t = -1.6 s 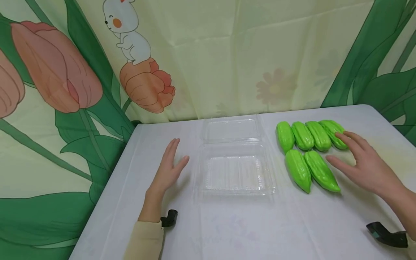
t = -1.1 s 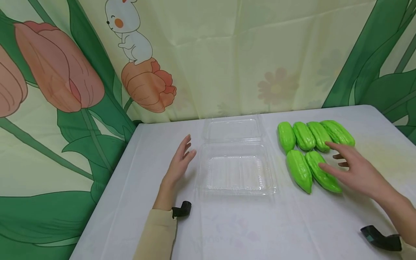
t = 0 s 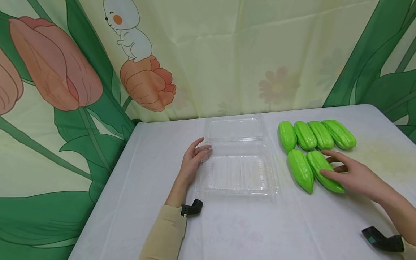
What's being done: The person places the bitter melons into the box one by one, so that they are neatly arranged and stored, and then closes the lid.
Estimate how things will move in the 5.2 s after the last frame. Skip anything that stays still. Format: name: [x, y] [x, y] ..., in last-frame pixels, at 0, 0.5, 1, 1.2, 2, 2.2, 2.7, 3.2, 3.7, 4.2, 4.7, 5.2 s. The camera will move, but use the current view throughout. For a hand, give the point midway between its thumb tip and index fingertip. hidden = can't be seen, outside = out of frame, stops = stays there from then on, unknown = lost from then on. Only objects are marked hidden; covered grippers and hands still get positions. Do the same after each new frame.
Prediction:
green bitter melon: [324, 171] [330, 161] [309, 151] [291, 149] [238, 155] [232, 159] [223, 163] [216, 170] stops
right hand: [326, 162] [333, 150] [310, 140] [292, 137] [239, 147] [233, 151] [225, 154] [217, 163] [216, 163] [222, 155] [233, 145] [252, 135]

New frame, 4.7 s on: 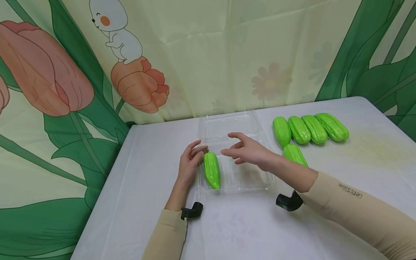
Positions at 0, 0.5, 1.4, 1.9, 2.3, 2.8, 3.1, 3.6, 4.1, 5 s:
green bitter melon: [294, 157] [294, 157] [294, 157] [294, 157] [294, 157] [294, 157] [295, 163] [293, 163] [296, 147] [255, 142]
right hand: [228, 144] [246, 132] [290, 126] [302, 134] [306, 143] [306, 150] [302, 152] [298, 153] [303, 136] [260, 132]

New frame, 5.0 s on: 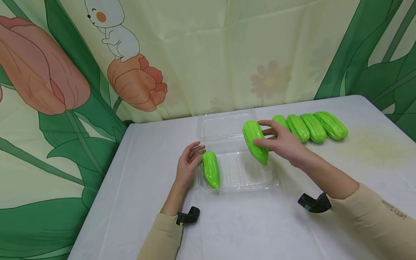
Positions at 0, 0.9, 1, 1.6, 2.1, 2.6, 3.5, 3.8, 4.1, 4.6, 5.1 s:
green bitter melon: [255, 142] [233, 155] [231, 157] [229, 164] [228, 168] stops
right hand: [259, 131] [235, 146] [234, 148] [231, 157] [230, 161] [230, 161] [235, 155] [238, 148] [245, 140] [265, 121] [280, 114]

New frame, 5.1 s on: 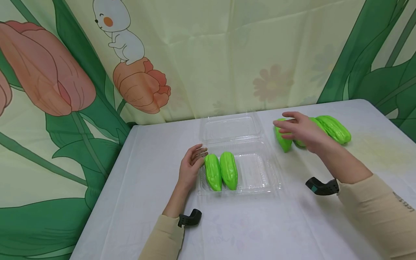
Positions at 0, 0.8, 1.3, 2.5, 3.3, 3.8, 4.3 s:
green bitter melon: [335, 129] [335, 129] [335, 129] [335, 129] hidden hidden [317, 123]
right hand: [283, 117] [321, 108] [336, 107] [342, 118] unknown

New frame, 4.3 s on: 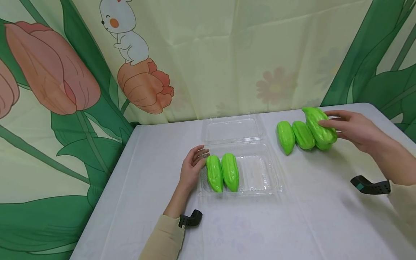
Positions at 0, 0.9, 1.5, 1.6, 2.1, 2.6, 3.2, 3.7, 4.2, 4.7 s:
green bitter melon: [320, 126] [284, 142] [260, 155] [257, 157] [248, 164] [247, 169] [246, 170] [244, 165] stops
right hand: [327, 117] [287, 134] [263, 147] [259, 150] [251, 158] [250, 162] [249, 164] [251, 152] [262, 129] [281, 114]

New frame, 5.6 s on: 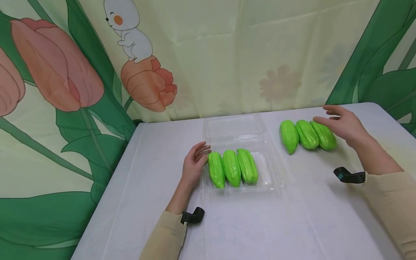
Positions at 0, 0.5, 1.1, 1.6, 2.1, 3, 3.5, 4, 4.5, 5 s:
green bitter melon: [324, 135] [324, 135] [324, 135] [320, 135] [324, 134] [308, 124] [295, 122] [271, 128] [247, 141] [233, 148]
right hand: [325, 110] [334, 118] [331, 123] [330, 126] [336, 126] [319, 114] [304, 113] [277, 119] [254, 134] [238, 141]

